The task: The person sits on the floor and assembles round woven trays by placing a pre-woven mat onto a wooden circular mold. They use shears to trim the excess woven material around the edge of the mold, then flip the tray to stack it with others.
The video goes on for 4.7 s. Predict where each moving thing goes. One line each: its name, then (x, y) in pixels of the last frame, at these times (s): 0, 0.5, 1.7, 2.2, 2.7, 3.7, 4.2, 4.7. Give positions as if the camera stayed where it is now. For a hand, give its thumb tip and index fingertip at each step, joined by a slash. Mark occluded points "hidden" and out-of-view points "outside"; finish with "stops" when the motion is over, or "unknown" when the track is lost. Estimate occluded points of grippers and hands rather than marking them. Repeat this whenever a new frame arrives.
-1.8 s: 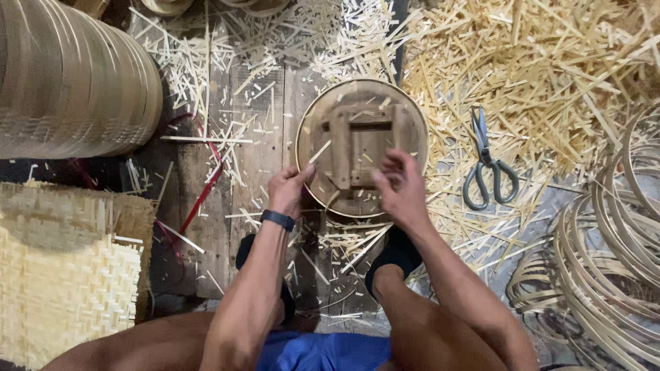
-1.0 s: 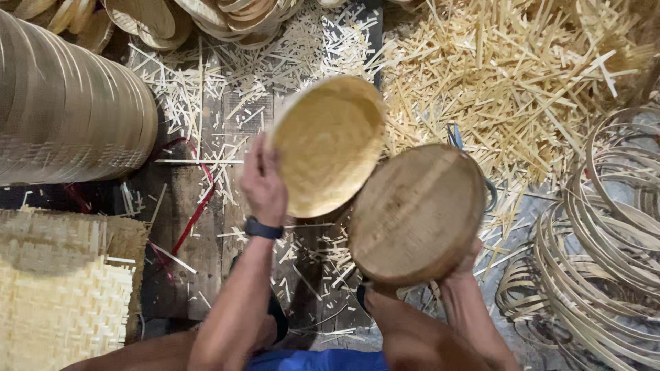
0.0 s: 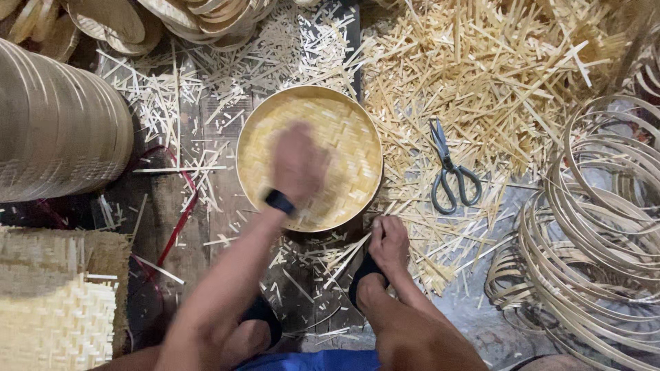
woven bamboo mat: (54, 304) (54, 304) (54, 304) (54, 304) (22, 317) (334, 174) (328, 167) (347, 163)
left hand: (325, 153)/(312, 132) (350, 213)/(347, 200) outside outside (119, 330)/(46, 321) (331, 263)/(342, 242) (266, 186)/(255, 180) (302, 227)/(307, 224)
right hand: (376, 221)/(377, 223) (380, 223)/(381, 223) (379, 213)/(379, 211) (381, 212)/(382, 211) (380, 208)/(380, 205) (391, 197)/(397, 195) (378, 185)/(406, 171) (312, 214)/(316, 181)

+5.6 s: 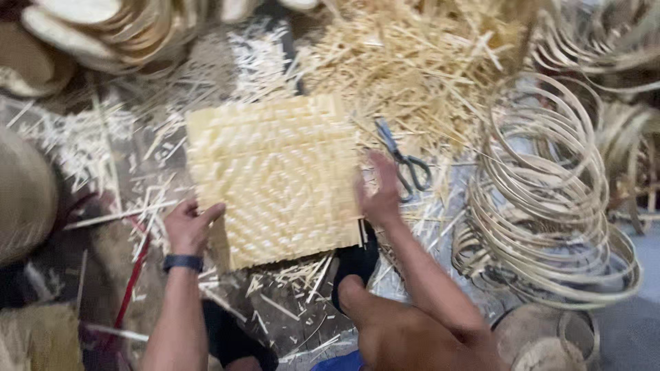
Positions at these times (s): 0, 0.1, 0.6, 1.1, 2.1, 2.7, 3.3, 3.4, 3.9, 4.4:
woven bamboo mat: (276, 180) (276, 181) (256, 178) (280, 174) stops
thin bamboo hoop: hidden hidden (545, 144) (414, 93) (316, 199) (291, 181) (270, 169) (271, 169) (282, 176) (283, 175)
left hand: (222, 207)/(210, 202) (221, 207)/(209, 205) (206, 208)/(172, 202) (246, 126)/(273, 109) (210, 187)/(211, 213) (176, 185)/(204, 200) (168, 194)/(191, 191) (178, 189)/(180, 179) (219, 195)/(210, 191) (221, 192)/(217, 189)
right hand: (357, 182)/(369, 156) (432, 158)/(453, 142) (529, 162)/(527, 160) (587, 61)/(563, 96) (359, 100)/(384, 120) (384, 121)/(379, 152) (352, 146)/(349, 138) (347, 154)/(347, 139) (347, 165)/(347, 152) (347, 167)/(348, 158)

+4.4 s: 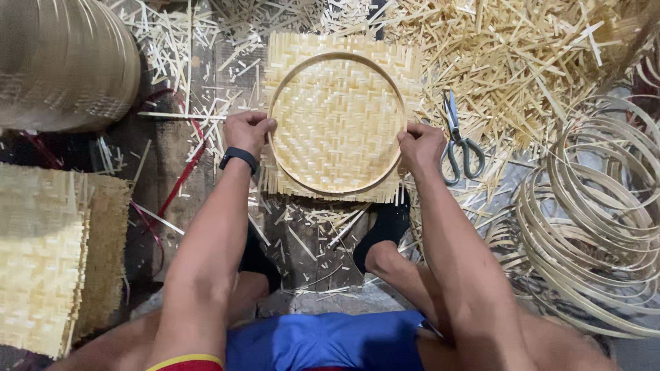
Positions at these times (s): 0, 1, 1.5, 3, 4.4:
woven bamboo mat: (338, 118) (338, 118) (340, 120) (337, 120) (333, 141)
thin bamboo hoop: (336, 124) (337, 129) (343, 129) (337, 126) (332, 141)
left hand: (272, 123)/(269, 119) (272, 131)/(267, 128) (343, 62)/(344, 57) (308, 51)/(296, 67) (251, 114)/(266, 125)
right hand: (402, 134)/(405, 125) (403, 139)/(406, 131) (305, 192)/(303, 163) (395, 76)/(388, 105) (401, 136)/(389, 154)

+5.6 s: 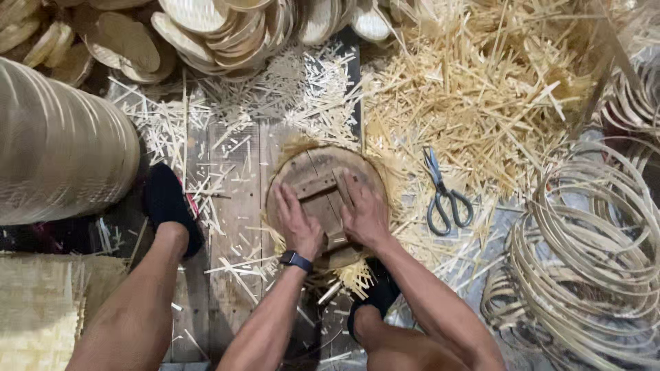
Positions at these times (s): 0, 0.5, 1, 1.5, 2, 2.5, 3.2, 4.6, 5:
thin bamboo hoop: (327, 206) (327, 212) (324, 198) (325, 194) (326, 192) (327, 194) (330, 197) (326, 204) (325, 204)
metal shears with loop handles: (442, 191) (442, 191) (436, 185) (434, 191) (407, 219) (401, 191) (407, 192) (402, 189) (388, 185)
left hand: (307, 215)/(279, 180) (308, 218)/(292, 183) (355, 217)/(351, 175) (352, 222)/(353, 180) (351, 223)/(356, 181) (351, 224)/(360, 188) (344, 239)/(354, 194) (333, 238)/(345, 201) (365, 221)/(343, 174)
right hand: (344, 205)/(347, 167) (387, 203)/(392, 189) (421, 223)/(446, 209) (434, 221)/(446, 208) (403, 231)/(417, 225) (397, 197)/(416, 200) (415, 203)/(430, 205) (415, 196)/(424, 200) (398, 197)/(413, 200)

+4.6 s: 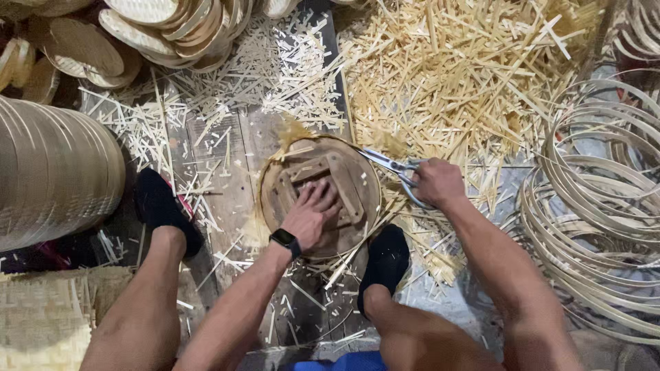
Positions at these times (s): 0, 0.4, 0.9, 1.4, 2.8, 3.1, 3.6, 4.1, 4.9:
metal shears with loop handles: (399, 170) (384, 168) (389, 167) (395, 172) (377, 163) (392, 170) (392, 166) (391, 169) (431, 161)
left hand: (332, 230)/(338, 191) (361, 210)/(330, 165) (349, 232)/(345, 178) (332, 242)/(352, 195) (350, 237)/(338, 196) (332, 246)/(338, 208) (323, 235)/(340, 216) (313, 238)/(330, 228) (324, 157)/(321, 158)
right hand: (412, 177)/(423, 179) (394, 180)/(411, 181) (392, 186)/(414, 179) (399, 185)/(418, 188) (391, 179)/(404, 163) (394, 182)/(414, 181) (396, 175)/(404, 166) (392, 183)/(415, 164) (431, 193)/(452, 168)

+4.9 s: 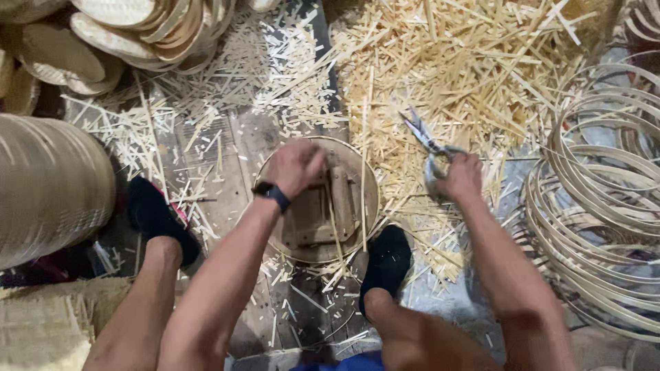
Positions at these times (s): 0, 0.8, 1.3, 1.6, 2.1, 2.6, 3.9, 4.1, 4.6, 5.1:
round wooden mold: (317, 200) (317, 200) (317, 200) (317, 200) (317, 200) (317, 200) (352, 184) (339, 169) hidden hidden
woven bamboo mat: hidden hidden hidden hidden hidden hidden (212, 147) (269, 172) (310, 181) (331, 161)
thin bamboo hoop: (317, 200) (317, 198) (313, 199) (317, 196) (320, 192) (320, 194) (212, 147) (269, 172) (310, 181) (331, 161)
left hand: (321, 151)/(318, 151) (303, 118)/(297, 134) (263, 169)/(257, 169) (262, 217)/(262, 221) (277, 229)/(279, 236) (302, 247)/(298, 247) (111, 175)/(138, 177) (176, 162)/(186, 169) (334, 173)/(325, 157) (337, 244)/(344, 217)
right hand: (435, 183)/(457, 156) (362, 209)/(383, 213) (376, 207)/(386, 201) (397, 193)/(410, 190) (374, 212)/(378, 209) (375, 212)/(383, 210) (396, 180)/(364, 171) (384, 178)/(354, 170) (383, 228)/(387, 233) (386, 225)/(389, 226)

